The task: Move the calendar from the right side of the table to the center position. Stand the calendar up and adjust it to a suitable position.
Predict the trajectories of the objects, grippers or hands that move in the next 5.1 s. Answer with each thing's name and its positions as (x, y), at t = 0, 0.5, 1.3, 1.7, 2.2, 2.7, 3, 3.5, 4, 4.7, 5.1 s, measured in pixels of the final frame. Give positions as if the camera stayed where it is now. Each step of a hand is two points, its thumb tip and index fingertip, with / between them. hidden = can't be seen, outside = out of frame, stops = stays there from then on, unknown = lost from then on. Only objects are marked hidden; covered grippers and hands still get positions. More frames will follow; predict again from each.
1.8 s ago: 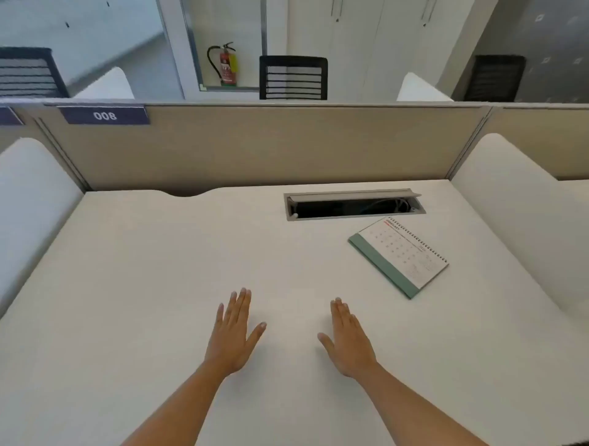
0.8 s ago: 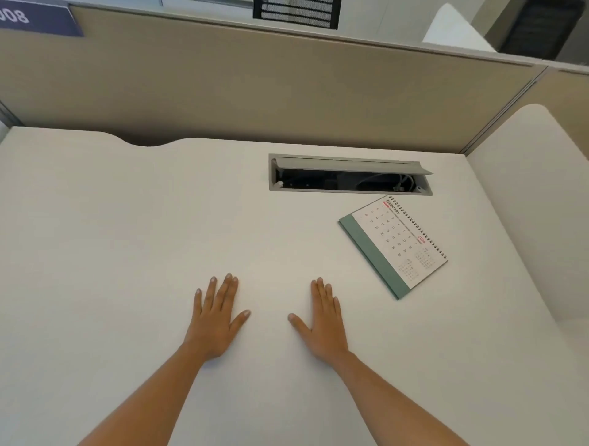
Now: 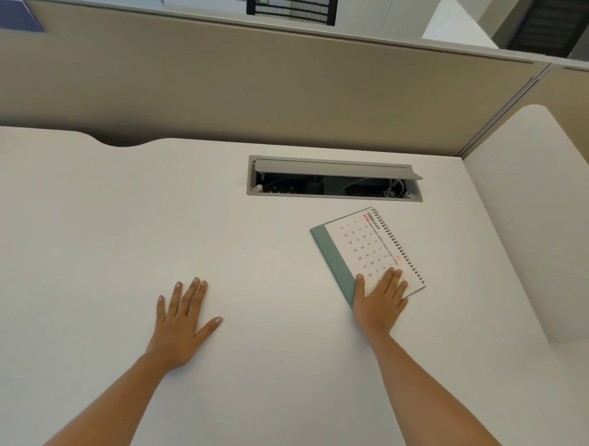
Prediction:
spiral desk calendar with green base: (367, 259) (236, 311) (212, 323) (174, 309) (199, 297) (233, 289) (227, 299) (218, 318) (218, 320) (210, 326) (176, 250)
left hand: (215, 318)/(198, 281) (185, 309)/(172, 286) (163, 318)/(147, 311) (133, 287)/(133, 277) (105, 261)/(129, 251) (177, 312)/(158, 314) (175, 312)/(178, 302) (164, 326)/(145, 312) (165, 343)/(164, 351) (169, 326)/(151, 330) (126, 271)/(104, 268)
right hand: (360, 279)/(392, 272) (248, 330)/(264, 290) (236, 335)/(270, 302) (163, 404)/(200, 306) (233, 312)/(233, 306) (243, 317)/(241, 298) (293, 298)/(270, 294) (275, 321)/(279, 313) (271, 312)/(275, 318) (244, 341)/(251, 329) (219, 266)/(221, 251)

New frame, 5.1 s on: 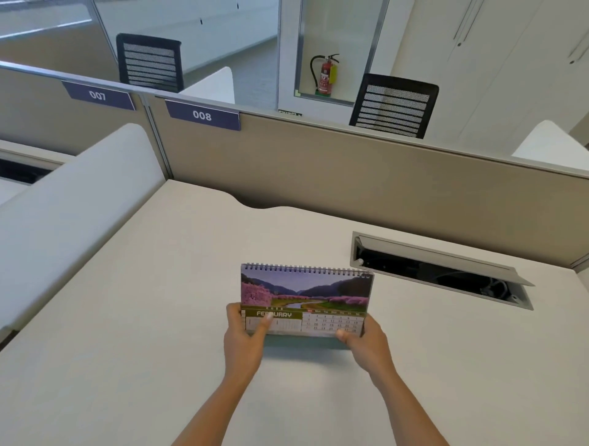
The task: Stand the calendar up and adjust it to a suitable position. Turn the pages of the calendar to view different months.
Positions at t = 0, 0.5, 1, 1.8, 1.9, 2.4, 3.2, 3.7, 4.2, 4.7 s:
spiral desk calendar with green base: (305, 306) (293, 246) (290, 249) (291, 247) (292, 248) (295, 252) (294, 249) (291, 245) stops
left hand: (269, 315)/(253, 308) (263, 252)/(248, 246) (265, 267)/(250, 257) (283, 344)/(247, 302) (283, 347)/(247, 304) (284, 346)/(246, 304) (284, 347)/(246, 304) (284, 347)/(246, 304) (284, 346)/(249, 305) (282, 268)/(253, 251)
right hand: (336, 330)/(340, 316) (320, 264)/(325, 251) (318, 262)/(326, 251) (323, 275)/(333, 266) (328, 270)/(330, 270) (341, 267)/(348, 267) (352, 247)/(350, 246) (359, 175)/(355, 186) (333, 274)/(351, 258) (319, 279)/(341, 258)

